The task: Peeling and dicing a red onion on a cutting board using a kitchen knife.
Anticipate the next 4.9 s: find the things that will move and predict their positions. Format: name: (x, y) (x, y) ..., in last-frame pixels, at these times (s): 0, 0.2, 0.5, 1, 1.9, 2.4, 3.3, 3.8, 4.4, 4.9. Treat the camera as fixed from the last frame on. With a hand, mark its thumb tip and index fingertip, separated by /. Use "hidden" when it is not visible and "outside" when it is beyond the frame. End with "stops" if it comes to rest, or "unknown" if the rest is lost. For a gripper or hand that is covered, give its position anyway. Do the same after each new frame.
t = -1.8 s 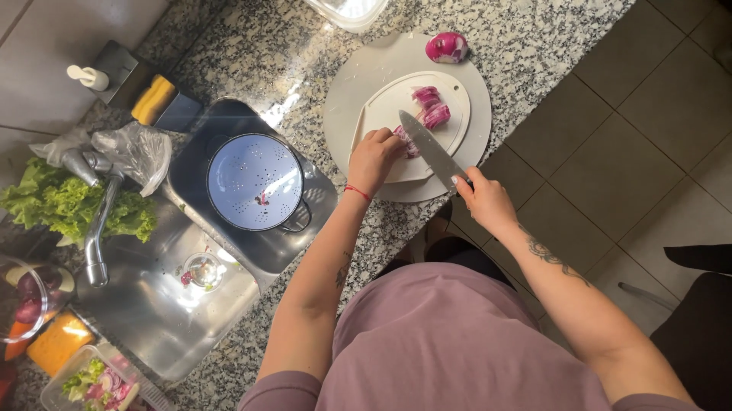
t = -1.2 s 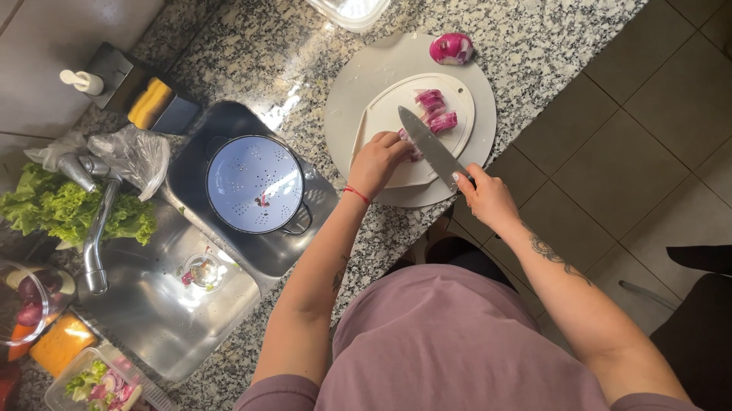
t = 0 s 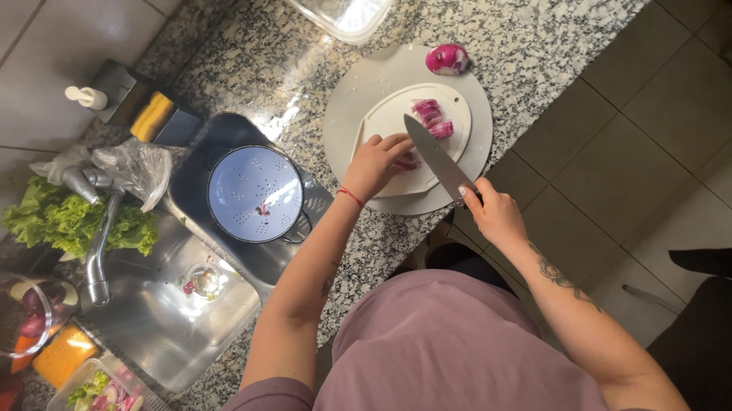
kitchen knife: (444, 166) (448, 167) (449, 168) (448, 161) (442, 160) (442, 162) (441, 162) (439, 165) (429, 158) (432, 168)
left hand: (402, 168)/(413, 145) (409, 172)/(393, 145) (399, 174)/(405, 162) (415, 167)/(413, 151) (419, 169)/(413, 151) (418, 170)/(411, 151) (407, 160)/(418, 139) (410, 162)/(404, 150) stops
right hand: (465, 190)/(474, 199) (468, 197)/(477, 198) (475, 198)/(477, 193) (468, 185)/(479, 182) (457, 184)/(474, 184) (454, 189)/(473, 191) (451, 186)/(469, 192) (450, 192)/(470, 196) (441, 183)/(460, 192) (443, 194)/(463, 200)

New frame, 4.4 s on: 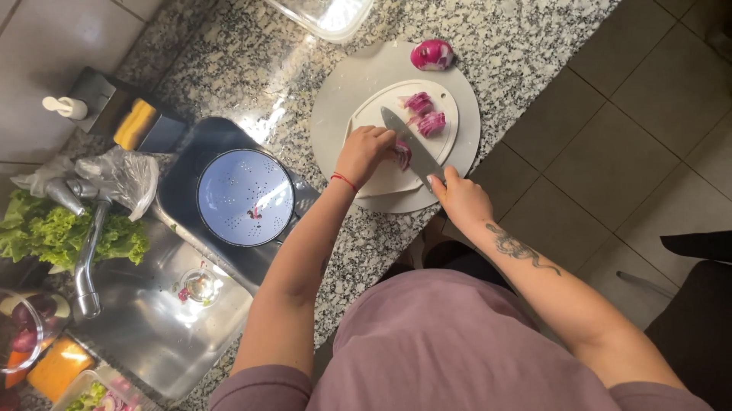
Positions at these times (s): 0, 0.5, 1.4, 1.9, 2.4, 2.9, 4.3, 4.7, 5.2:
kitchen knife: (417, 154) (421, 164) (422, 173) (419, 173) (414, 172) (432, 157) (447, 165) (438, 164) (431, 163)
left hand: (398, 156)/(390, 147) (396, 156)/(389, 149) (396, 156)/(388, 148) (397, 159)/(389, 150) (394, 161)/(385, 153) (380, 170)/(377, 146) (399, 168)/(399, 153) (403, 160)/(400, 161) (403, 160)/(397, 162)
right hand: (431, 179)/(449, 187) (433, 189)/(453, 194) (432, 198)/(454, 205) (430, 197)/(454, 204) (425, 194)/(447, 197) (446, 193)/(471, 188) (478, 191)/(469, 162) (466, 188)/(454, 163) (449, 192)/(442, 162)

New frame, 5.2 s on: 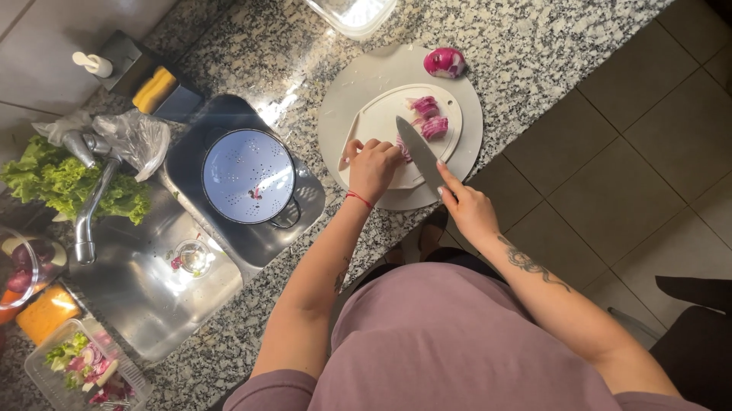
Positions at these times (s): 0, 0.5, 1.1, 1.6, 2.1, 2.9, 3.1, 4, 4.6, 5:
kitchen knife: (427, 163) (416, 152) (413, 157) (409, 156) (402, 150) (416, 153) (435, 136) (416, 164) (391, 132) (462, 115)
red onion piece: (403, 150) (400, 152) (398, 154) (396, 156) (394, 153) (401, 154) (404, 155) (403, 141) (394, 123) (394, 123)
left hand: (403, 159)/(397, 160) (402, 160)/(396, 161) (400, 158)/(390, 157) (399, 160)/(390, 158) (397, 159)/(388, 158) (358, 151)/(368, 138) (390, 156)/(410, 146) (394, 153)/(386, 139) (391, 154)/(383, 141) (394, 151)/(394, 144)
right hand: (440, 193)/(438, 163) (427, 181)/(425, 151) (426, 190)/(425, 160) (419, 187)/(420, 157) (411, 182)/(411, 152) (435, 187)/(439, 162) (451, 177)/(461, 155) (445, 204)/(446, 189) (416, 167)/(420, 161) (482, 163)/(491, 157)

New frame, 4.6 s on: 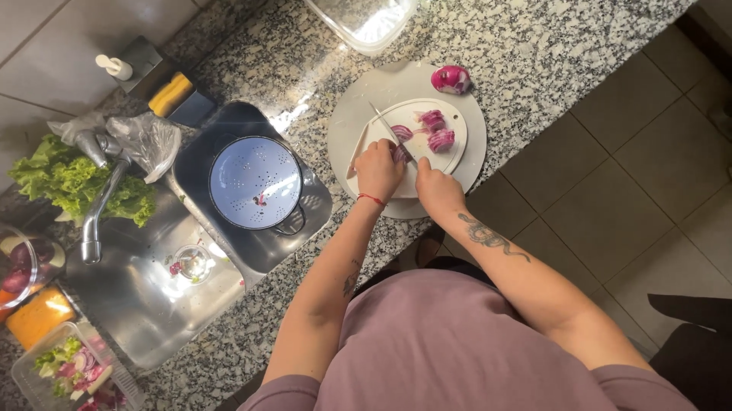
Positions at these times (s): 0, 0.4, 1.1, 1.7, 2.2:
kitchen knife: (399, 142) (470, 126) (509, 109) (506, 105) (500, 104)
red onion piece: (401, 134) (401, 134) (406, 134) (405, 114) (423, 111)
left hand: (399, 162)/(391, 150) (402, 160)/(402, 153) (405, 147)/(398, 127) (410, 123)/(406, 108) (406, 108)/(406, 89)
right hand: (423, 175)/(427, 170) (488, 172)/(497, 167) (533, 144)/(541, 140) (527, 137)/(536, 131) (527, 141)/(533, 134)

